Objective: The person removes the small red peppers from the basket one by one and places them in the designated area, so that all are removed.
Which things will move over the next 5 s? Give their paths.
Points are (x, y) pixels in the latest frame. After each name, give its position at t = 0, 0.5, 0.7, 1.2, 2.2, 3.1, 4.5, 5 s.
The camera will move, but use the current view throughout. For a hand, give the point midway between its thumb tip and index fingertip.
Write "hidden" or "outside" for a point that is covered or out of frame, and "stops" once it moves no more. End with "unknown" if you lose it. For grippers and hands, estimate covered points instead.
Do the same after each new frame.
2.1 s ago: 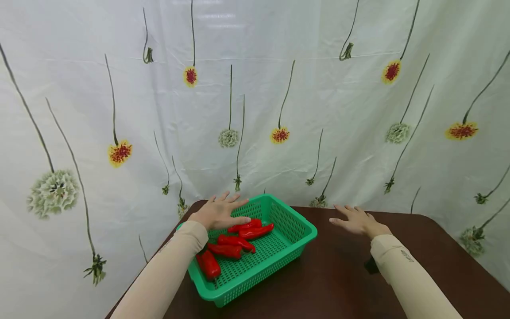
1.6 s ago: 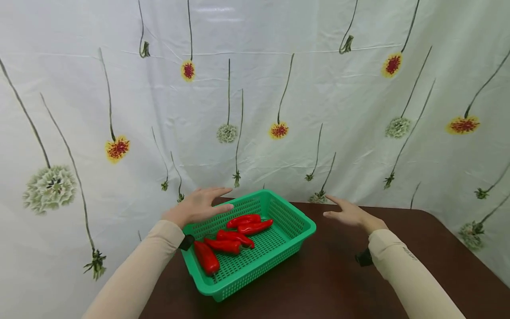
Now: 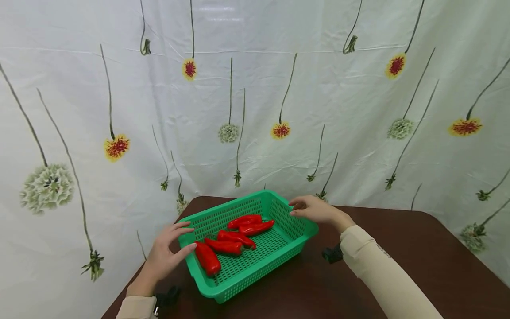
left hand: (186, 236) (185, 246) stops
right hand: (279, 209) (269, 213) (267, 212) (260, 211) (245, 216) (237, 217) (230, 231) (230, 235)

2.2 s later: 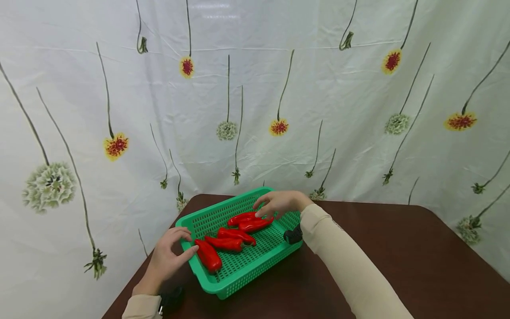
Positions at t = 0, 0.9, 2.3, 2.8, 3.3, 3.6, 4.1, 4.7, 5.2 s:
right hand: (244, 212) (236, 214) (230, 228) (230, 231) (231, 238) (231, 241) stops

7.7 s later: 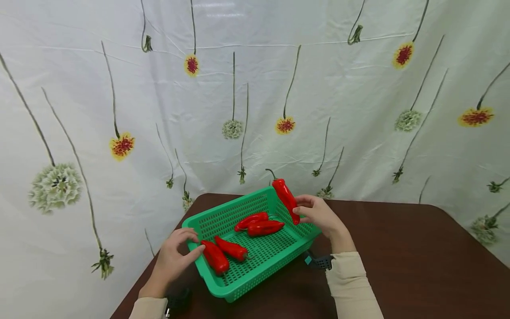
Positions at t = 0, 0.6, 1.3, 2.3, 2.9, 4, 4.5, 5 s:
small red pepper: (287, 198) (311, 198) (332, 202) (335, 222) (333, 225) (337, 225) stops
right hand: (281, 204) (304, 203) (322, 207) (327, 229) (326, 230) (330, 231) (330, 230) (334, 224)

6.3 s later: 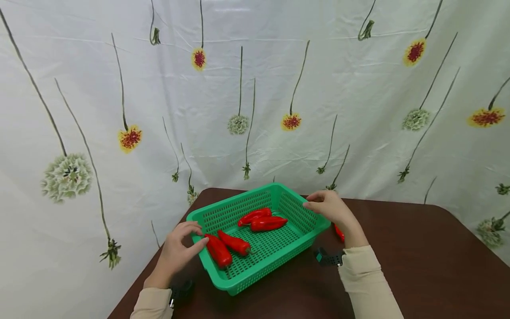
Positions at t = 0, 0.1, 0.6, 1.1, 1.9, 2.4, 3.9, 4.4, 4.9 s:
right hand: (295, 201) (290, 200) (281, 193) (272, 195) (268, 203) (265, 207) (262, 222) (261, 228) (260, 231)

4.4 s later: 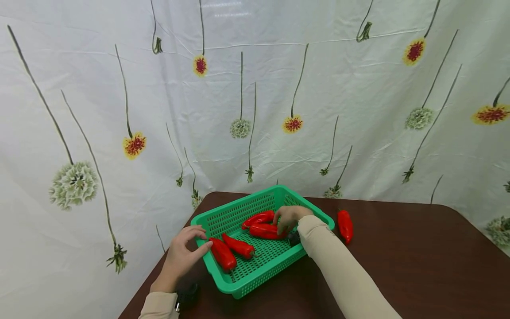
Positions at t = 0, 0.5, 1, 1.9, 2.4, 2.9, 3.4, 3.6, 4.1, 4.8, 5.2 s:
small red pepper: (268, 231) (267, 233) (265, 236) (258, 222) (255, 211) (258, 205) (259, 200) (262, 198) (271, 195) (281, 200) (290, 199)
right hand: (265, 230) (264, 233) (263, 236) (257, 226) (253, 217) (254, 212) (257, 206) (259, 203) (268, 201) (277, 204) (286, 202)

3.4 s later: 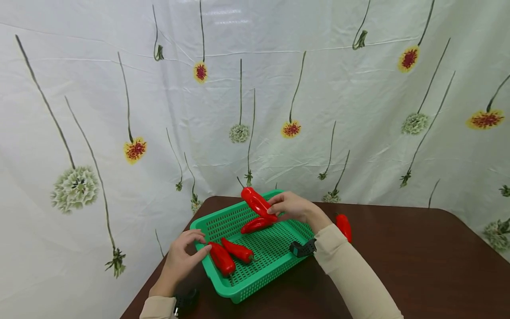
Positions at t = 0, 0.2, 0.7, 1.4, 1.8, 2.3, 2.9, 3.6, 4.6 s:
small red pepper: (258, 204) (261, 201) (270, 199) (280, 203) (288, 203) (301, 202) (321, 206) (346, 207) (359, 217)
right hand: (256, 210) (257, 207) (266, 204) (276, 207) (284, 206) (296, 205) (315, 209) (339, 210) (353, 220)

